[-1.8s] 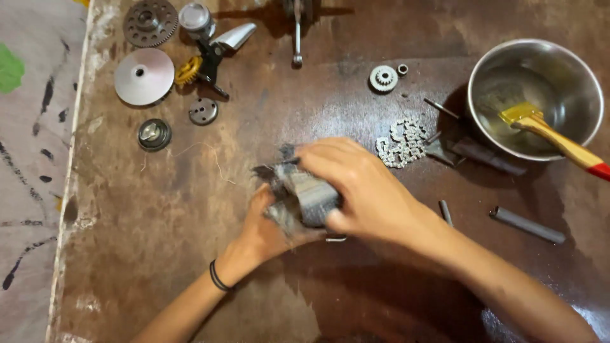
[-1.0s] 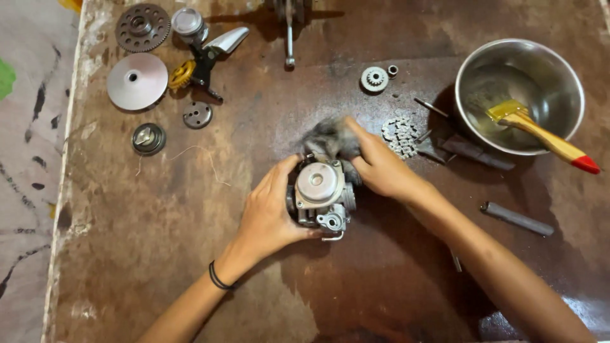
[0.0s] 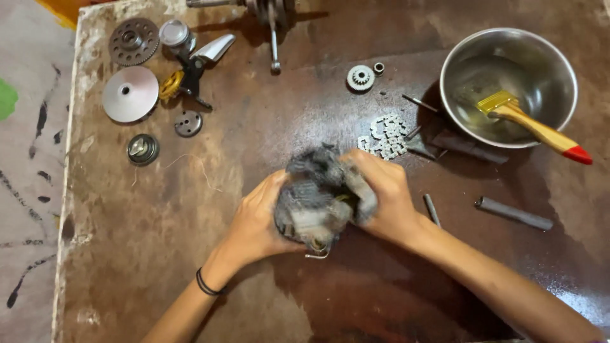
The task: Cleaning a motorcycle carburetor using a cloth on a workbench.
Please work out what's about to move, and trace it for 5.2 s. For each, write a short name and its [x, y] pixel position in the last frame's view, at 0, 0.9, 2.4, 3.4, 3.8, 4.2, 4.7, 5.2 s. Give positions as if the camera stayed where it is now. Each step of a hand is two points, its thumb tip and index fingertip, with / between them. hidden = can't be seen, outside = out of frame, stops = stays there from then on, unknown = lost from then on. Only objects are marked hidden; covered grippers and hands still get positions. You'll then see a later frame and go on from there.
silver metal carburetor: [313, 212] [290, 217] [310, 209] [312, 212] [313, 222] [314, 213] stops
dirty gray cloth: [321, 198] [273, 234] [362, 183] [358, 226] [357, 241] [391, 223] [363, 246] [371, 249]
left hand: [310, 245]/[294, 172] [317, 238]/[307, 174] [317, 244]/[303, 167] [313, 245]/[304, 171] [313, 250]/[306, 175] [319, 246]/[307, 172] [318, 251]/[308, 175] [317, 252]/[306, 177]
right hand: [334, 183]/[341, 157] [285, 222]/[298, 210] [361, 203]/[371, 169] [362, 243]/[362, 210] [350, 255]/[360, 220] [385, 248]/[399, 216] [357, 259]/[375, 223] [368, 258]/[379, 237]

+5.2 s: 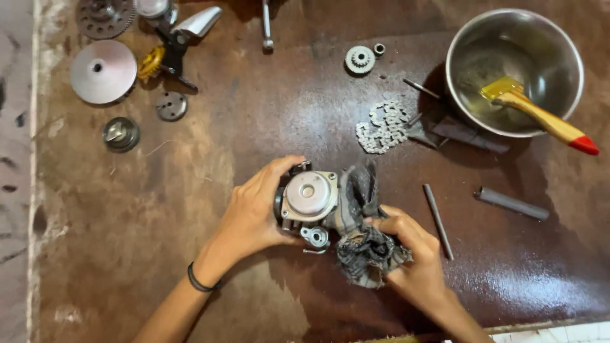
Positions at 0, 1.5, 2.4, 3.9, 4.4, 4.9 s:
silver metal carburetor: [309, 203] [306, 203] [308, 203] [276, 216] [276, 220] [280, 225]
dirty gray cloth: [365, 233] [375, 187] [353, 205] [398, 227] [352, 253] [347, 280]
left hand: [310, 238]/[298, 160] [310, 240]/[294, 160] [283, 233]/[313, 153] [293, 233]/[255, 200] [274, 221]/[263, 201] [270, 216]/[268, 210]
right hand: [362, 242]/[375, 222] [369, 224]/[386, 188] [362, 218]/[359, 182] [391, 241]/[403, 212] [351, 277]/[353, 239] [349, 300]/[348, 269]

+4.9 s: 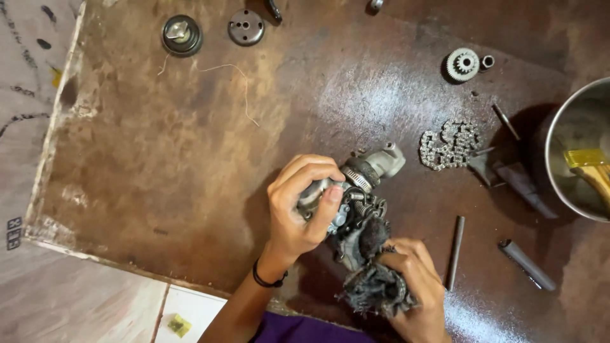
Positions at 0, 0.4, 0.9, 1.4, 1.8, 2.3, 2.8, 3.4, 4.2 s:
silver metal carburetor: [345, 195] [350, 194] [347, 201] [353, 196] [355, 201] [352, 199] [353, 202] [358, 196] [356, 203]
dirty gray cloth: [374, 267] [373, 268] [353, 272] [359, 282] [351, 285] [350, 282] [351, 286] [365, 277] [358, 283]
left hand: [339, 183]/[337, 175] [338, 182]/[337, 174] [345, 186]/[345, 179] [346, 196]/[348, 180] stops
right hand: [367, 284]/[381, 258] [372, 287]/[379, 259] [363, 303]/[363, 268] [363, 293]/[373, 273] [348, 291]/[363, 270] [352, 292]/[364, 272] [353, 291]/[366, 277] [363, 286]/[377, 269] [353, 301]/[368, 276]

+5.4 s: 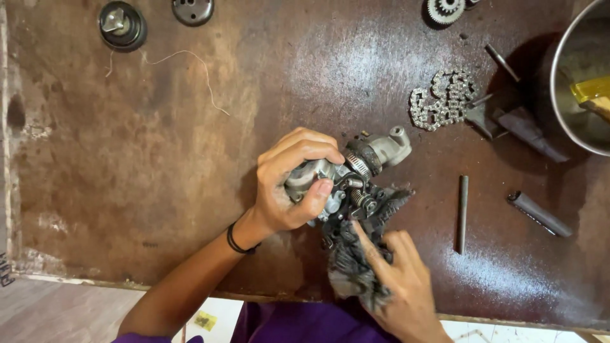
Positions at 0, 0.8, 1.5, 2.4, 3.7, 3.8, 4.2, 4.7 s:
dirty gray cloth: [362, 250] [357, 254] [363, 243] [408, 235] [375, 256] [414, 247] [402, 236] [397, 213]
right hand: [355, 282]/[356, 226] [342, 283]/[344, 230] [363, 277]/[355, 222] [393, 249]/[406, 221] [376, 272]/[373, 240] [395, 255]/[410, 242] [369, 258]/[392, 220] [367, 233]/[388, 198]

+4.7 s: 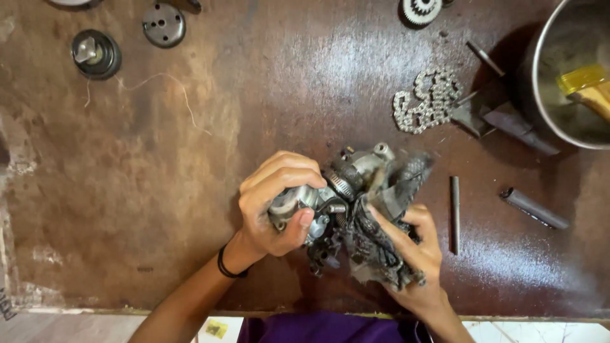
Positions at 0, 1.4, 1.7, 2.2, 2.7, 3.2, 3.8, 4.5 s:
silver metal carburetor: [324, 207] [326, 213] [328, 214] [326, 212] [326, 213] [329, 216] [322, 220] [309, 217]
dirty gray cloth: [386, 229] [561, 189] [423, 164] [370, 188] [379, 187] [364, 253] [373, 208] [344, 222]
left hand: [314, 206]/[316, 182] [315, 216]/[315, 189] [314, 217]/[314, 190] [313, 212]/[313, 185] [313, 214]/[314, 187] [315, 215]/[317, 188] [310, 220]/[312, 191] [287, 217]/[310, 189]
right hand: [358, 250]/[376, 214] [468, 206]/[489, 185] [404, 194]/[423, 170] [378, 198]/[394, 175] [384, 208]/[393, 176] [352, 255]/[368, 242] [374, 243]/[368, 203] [350, 253]/[357, 210]

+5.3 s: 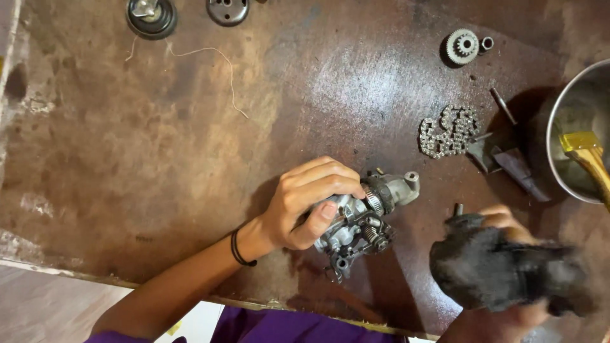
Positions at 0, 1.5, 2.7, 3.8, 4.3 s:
silver metal carburetor: [355, 216] [362, 215] stops
dirty gray cloth: [500, 270] [380, 284] [391, 279] [375, 280] [375, 282]
right hand: [417, 252]/[418, 225] [380, 305]/[380, 264] [374, 269]/[391, 257] [360, 306]/[373, 266] [367, 316]/[375, 261]

